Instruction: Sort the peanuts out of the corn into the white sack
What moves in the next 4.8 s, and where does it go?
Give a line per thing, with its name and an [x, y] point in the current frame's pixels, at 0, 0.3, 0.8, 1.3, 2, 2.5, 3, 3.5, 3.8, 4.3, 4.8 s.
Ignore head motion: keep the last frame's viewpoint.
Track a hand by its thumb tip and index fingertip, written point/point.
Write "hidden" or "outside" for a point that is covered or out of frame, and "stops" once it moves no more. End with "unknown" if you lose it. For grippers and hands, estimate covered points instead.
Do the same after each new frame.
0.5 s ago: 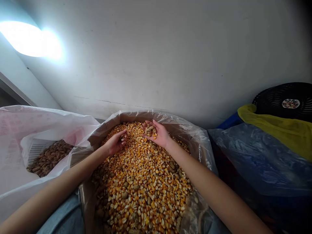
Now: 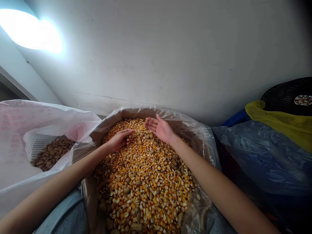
handful of peanuts in shells: hidden hidden hidden [125, 137] [129, 133] [142, 137] [137, 138] [143, 141] [151, 151] [128, 131] [143, 131]
handful of peanuts in shells: hidden hidden [156, 134] [162, 123] [160, 129] [149, 136] [166, 126] [163, 133] [161, 139] [168, 128] [158, 134]
left hand: [133, 132]/[135, 131] [139, 145]/[140, 140] [133, 129]/[135, 135] [132, 130]/[133, 130] [133, 128]/[132, 133] [145, 140]/[146, 138] [142, 132]/[144, 136] [150, 145]/[148, 144] [156, 156]/[155, 153] [132, 125]/[134, 123] [148, 133]/[149, 130]
right hand: [157, 115]/[147, 119] [148, 131]/[149, 130] [154, 138]/[152, 136] [163, 119]/[161, 119] [161, 127]/[157, 128] [146, 139]/[146, 137] [164, 121]/[164, 123] [158, 136]/[158, 134] [159, 144]/[160, 143] [166, 124]/[165, 121] [157, 134]/[153, 132]

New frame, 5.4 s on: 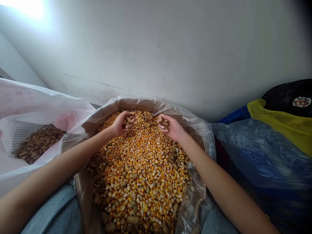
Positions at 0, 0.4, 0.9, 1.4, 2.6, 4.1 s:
handful of peanuts in shells: [128, 122] [127, 123] [128, 131] [117, 122] [106, 131] [55, 127]
handful of peanuts in shells: [164, 122] [163, 128] [153, 131] [153, 131] [165, 122] [150, 131]
left hand: [133, 115]/[135, 118] [135, 116]/[132, 122] [130, 136]/[130, 132] [122, 115]/[125, 113] [115, 135]/[116, 135] [55, 119]/[48, 113]
right hand: [161, 116]/[160, 119] [158, 117]/[158, 124] [150, 132]/[149, 131] [151, 133]/[150, 131] [163, 113]/[161, 119] [144, 128]/[143, 127]

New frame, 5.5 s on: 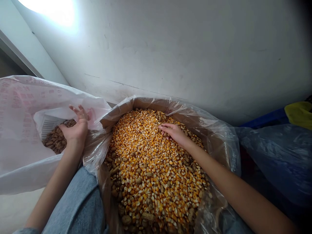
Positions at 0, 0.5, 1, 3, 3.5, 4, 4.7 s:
handful of peanuts in shells: [165, 131] [179, 125] [57, 120] hidden hidden hidden hidden
right hand: [160, 127]/[159, 129] [178, 121]/[177, 120] [65, 76]/[72, 87] unknown

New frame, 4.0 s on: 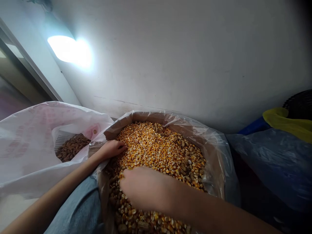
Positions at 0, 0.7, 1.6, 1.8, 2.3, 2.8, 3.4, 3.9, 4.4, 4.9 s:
handful of peanuts in shells: hidden [136, 177] [168, 182] [166, 184] [143, 172] [171, 174] [166, 185] [177, 181] [186, 186] [168, 184]
handful of peanuts in shells: hidden hidden hidden [133, 156] [131, 156] [129, 156] [146, 162] [162, 169] [163, 170] [161, 172]
left hand: [127, 147]/[122, 151] [128, 149]/[123, 151] [144, 162]/[144, 165] [138, 153]/[140, 157] [132, 181]/[137, 177] [134, 146]/[131, 151] [159, 195]/[158, 196] [165, 167]/[162, 173] [168, 167]/[171, 173] [164, 172]/[165, 173]
right hand: [125, 199]/[125, 195] [138, 184]/[137, 178] [163, 175]/[158, 180] [155, 170]/[165, 180] [144, 177]/[143, 173] [168, 168]/[168, 171] [174, 196]/[168, 193] [173, 188]/[171, 184] [174, 178]/[180, 186] [171, 188]/[168, 182]

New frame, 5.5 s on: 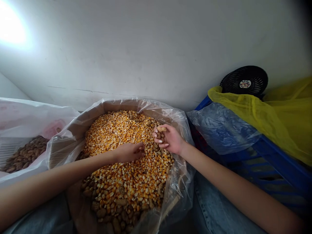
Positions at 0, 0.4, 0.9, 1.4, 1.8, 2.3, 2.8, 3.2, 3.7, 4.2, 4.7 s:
handful of peanuts in shells: [161, 133] [159, 139] [167, 133] [171, 131] [158, 136] [167, 135] [168, 134] [168, 135] [170, 132] [162, 141] [158, 142]
handful of peanuts in shells: [139, 151] [126, 139] [135, 138] [142, 138] [136, 129] [137, 132] [136, 132] [134, 132] [133, 133] [145, 140] [135, 134]
left hand: [145, 155]/[144, 152] [135, 130]/[136, 131] [153, 142]/[148, 144] [151, 134]/[149, 136] [140, 124]/[142, 123] [143, 125]/[144, 126] [147, 130]/[144, 134] [143, 124]/[142, 127] [142, 122]/[137, 129] [149, 145]/[147, 144] [143, 123]/[140, 131]
right hand: [159, 127]/[158, 131] [155, 143]/[157, 143] [164, 128]/[162, 128] [170, 124]/[169, 125] [157, 139]/[156, 137] [160, 127]/[162, 131] [162, 127]/[158, 127] [161, 127]/[159, 129] [163, 124]/[163, 127] [154, 138]/[157, 141] [153, 145]/[155, 146]

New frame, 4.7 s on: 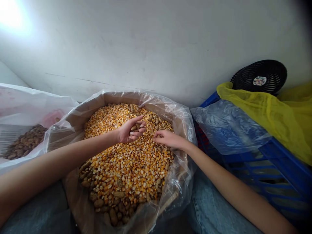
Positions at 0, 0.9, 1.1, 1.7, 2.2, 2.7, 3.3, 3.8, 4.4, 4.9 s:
handful of peanuts in shells: [159, 138] [173, 126] [173, 127] [161, 140] [167, 131] stops
handful of peanuts in shells: [135, 128] [154, 144] [147, 143] [136, 127] [147, 138] [151, 141] [154, 143] [151, 143] [155, 143] hidden
left hand: [144, 118]/[141, 126] [155, 149]/[155, 148] [153, 144]/[153, 144] [142, 123]/[140, 123] [154, 135]/[150, 141] [154, 143]/[153, 142] [154, 146]/[154, 144] [150, 145]/[153, 142] [156, 145]/[157, 144] [18, 118]/[22, 116]
right hand: [153, 141]/[155, 142] [174, 120]/[170, 121] [169, 116]/[168, 124] [159, 143]/[160, 142] [159, 123]/[160, 129] [161, 120]/[161, 124] [159, 121]/[160, 124] stops

